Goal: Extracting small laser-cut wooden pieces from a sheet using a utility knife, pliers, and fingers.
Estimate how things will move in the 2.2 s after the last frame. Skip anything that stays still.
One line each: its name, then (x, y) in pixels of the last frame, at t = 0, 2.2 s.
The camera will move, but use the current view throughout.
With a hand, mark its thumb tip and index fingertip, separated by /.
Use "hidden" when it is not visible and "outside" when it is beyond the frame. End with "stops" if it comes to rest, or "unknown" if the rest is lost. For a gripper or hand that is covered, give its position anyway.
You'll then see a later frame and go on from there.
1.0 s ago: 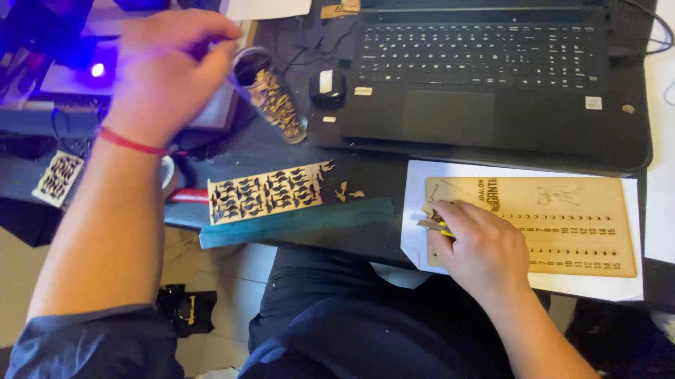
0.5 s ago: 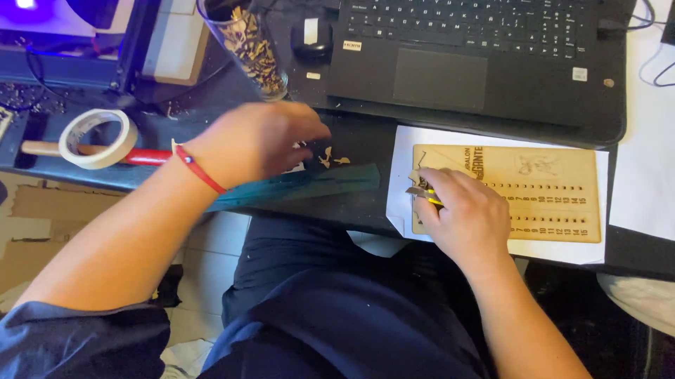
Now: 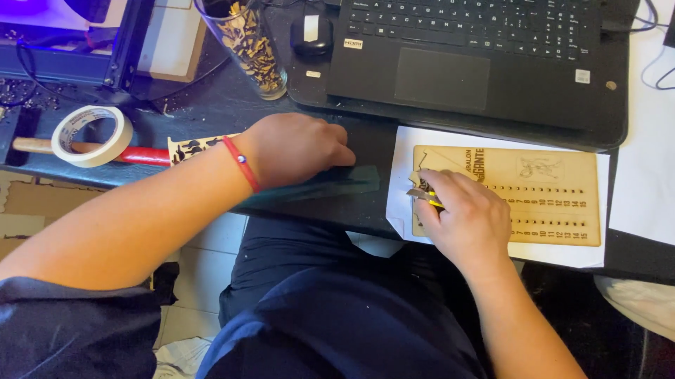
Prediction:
left hand: (325, 163)/(339, 165) (213, 81)/(220, 108)

